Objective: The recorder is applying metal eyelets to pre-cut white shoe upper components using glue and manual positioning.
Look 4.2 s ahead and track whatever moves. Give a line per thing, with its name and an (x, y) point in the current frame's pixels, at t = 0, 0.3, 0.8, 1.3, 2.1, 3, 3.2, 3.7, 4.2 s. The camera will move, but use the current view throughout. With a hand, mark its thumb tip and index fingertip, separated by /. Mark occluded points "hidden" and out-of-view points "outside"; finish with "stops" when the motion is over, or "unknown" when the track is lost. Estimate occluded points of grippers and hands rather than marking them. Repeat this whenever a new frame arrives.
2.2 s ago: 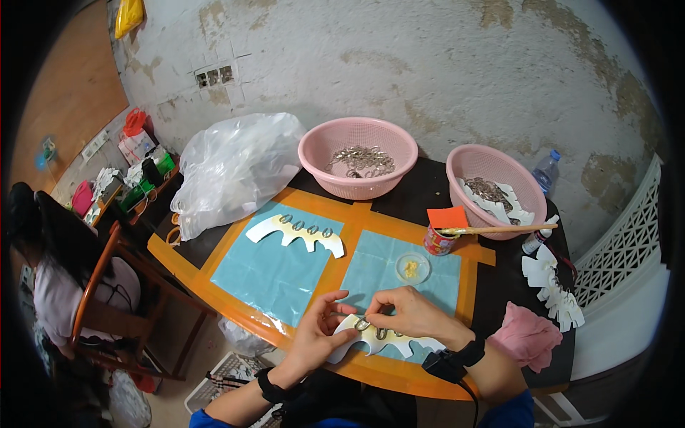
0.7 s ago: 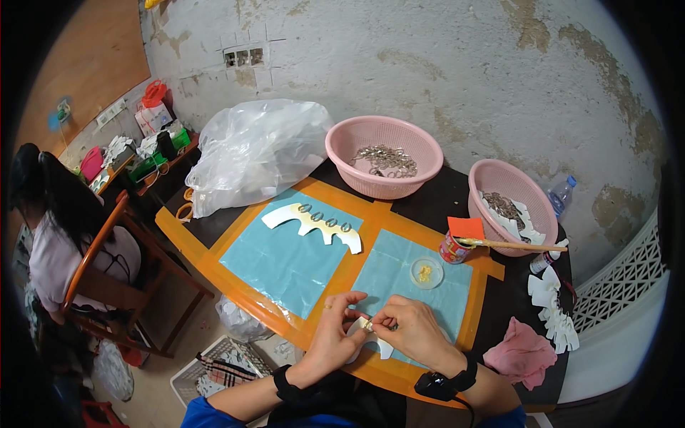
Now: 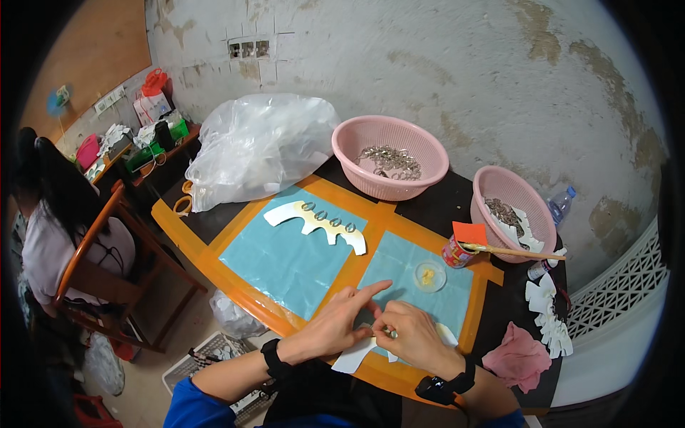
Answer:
left hand: (368, 333)/(389, 285) (366, 334)/(392, 290) (369, 332)/(393, 309) (373, 331)/(386, 309) (365, 342)/(368, 331) (368, 338)/(362, 335) (369, 339)/(363, 334) (371, 339)/(369, 331) (373, 341)/(373, 321)
right hand: (379, 334)/(383, 330) (381, 335)/(384, 332) (386, 345)/(387, 339) (384, 343)/(383, 335) (382, 335)/(379, 329) (385, 333)/(384, 329) (388, 336)/(386, 333) (390, 333)/(375, 309) (383, 331)/(371, 309)

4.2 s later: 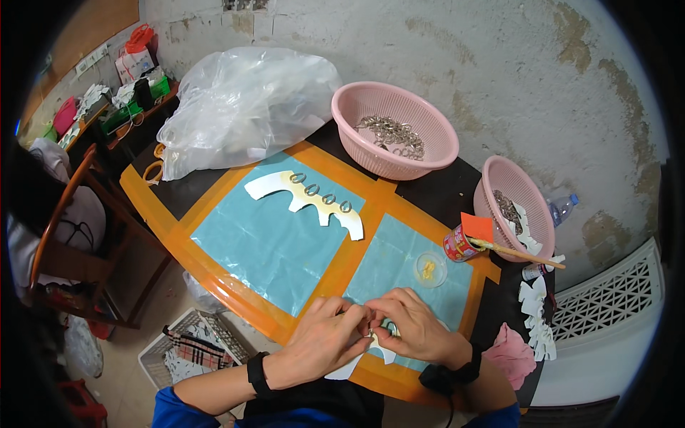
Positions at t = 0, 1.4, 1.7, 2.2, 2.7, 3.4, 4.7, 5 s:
left hand: (367, 339)/(369, 319) (363, 343)/(369, 334) (365, 340)/(365, 329) (365, 341)/(366, 327) (362, 350)/(375, 338) (358, 353)/(374, 341) (351, 328)/(353, 315) (354, 329)/(359, 319)
right hand: (377, 328)/(367, 305) (384, 339)/(386, 332) (383, 339)/(382, 330) (387, 341)/(386, 335) (396, 339)/(396, 333) (391, 346)/(378, 330) (367, 344)/(369, 333) (368, 340)/(371, 335)

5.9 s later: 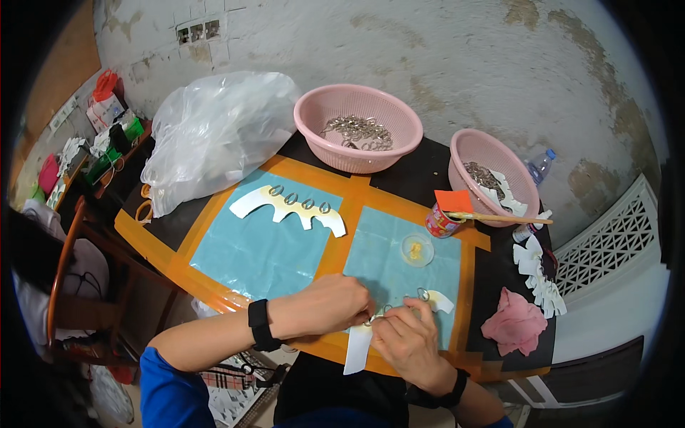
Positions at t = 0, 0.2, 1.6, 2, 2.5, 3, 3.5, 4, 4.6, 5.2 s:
left hand: (363, 319)/(364, 314) (369, 318)/(366, 311) (343, 317)/(351, 305) (366, 320)/(361, 302) (351, 321)/(344, 309) (353, 322)/(347, 316) (350, 318)/(350, 311) (354, 335)/(364, 321) (371, 330)/(369, 318) (367, 332)/(366, 325)
right hand: (376, 332)/(378, 326) (376, 332)/(377, 326) (382, 347)/(373, 326) (380, 347)/(372, 328) (378, 345)/(371, 326) (382, 346)/(373, 329) (382, 344)/(374, 327) (384, 341)/(376, 330) (382, 321)/(379, 311) (389, 313)/(387, 307)

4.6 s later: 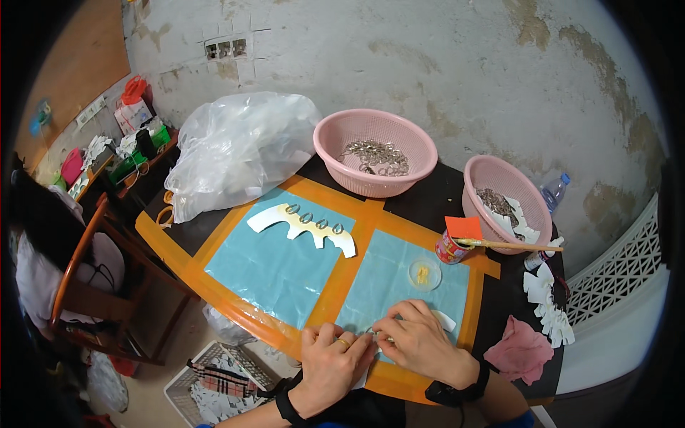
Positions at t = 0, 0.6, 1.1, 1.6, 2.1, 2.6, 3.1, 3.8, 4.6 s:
left hand: (371, 349)/(370, 336) (367, 350)/(366, 343) (366, 350)/(366, 341) (366, 357)/(370, 343) (366, 365)/(371, 347) (371, 365)/(373, 344) (372, 365)/(373, 345) (356, 360)/(360, 340) (359, 352)/(361, 341)
right hand: (383, 340)/(380, 330) (390, 333)/(388, 327) (380, 344)/(381, 337) (388, 347)/(388, 342) (387, 348)/(387, 343) (388, 350)/(389, 345) (402, 346)/(389, 330) (391, 357)/(381, 340) (380, 351)/(379, 350)

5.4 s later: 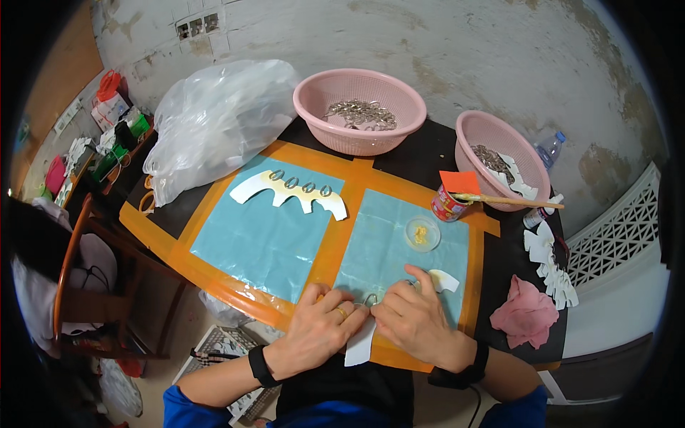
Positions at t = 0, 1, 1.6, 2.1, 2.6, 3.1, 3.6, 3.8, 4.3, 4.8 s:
left hand: (353, 323)/(361, 309) (359, 345)/(358, 323) (357, 350)/(358, 329) (357, 341)/(359, 323) (356, 346)/(355, 331) (358, 338)/(360, 322) (358, 335)/(361, 318) (358, 336)/(362, 322) (359, 332)/(361, 310) (353, 316)/(355, 277)
right hand: (380, 318)/(383, 317) (388, 339)/(386, 321) (387, 346)/(384, 327) (389, 337)/(381, 316) (390, 343)/(384, 324) (393, 341)/(384, 322) (396, 346)/(387, 324) (402, 337)/(394, 320) (407, 313)/(392, 291) (398, 311)/(388, 296)

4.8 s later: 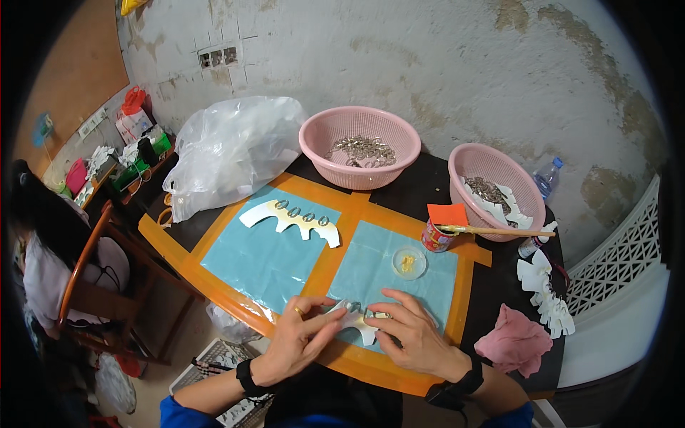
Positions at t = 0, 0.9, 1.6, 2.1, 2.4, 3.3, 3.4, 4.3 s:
left hand: (338, 333)/(341, 298) (343, 332)/(348, 291) (355, 327)/(355, 302) (357, 335)/(361, 313) (361, 334)/(363, 314) (354, 337)/(349, 309) (354, 337)/(349, 309) (353, 342)/(348, 311)
right hand: (381, 332)/(371, 317) (370, 318)/(363, 301) (369, 321)/(369, 306) (370, 332)/(371, 312) (373, 333)/(374, 314) (366, 332)/(366, 314) (367, 331)/(367, 313) (370, 333)/(379, 310)

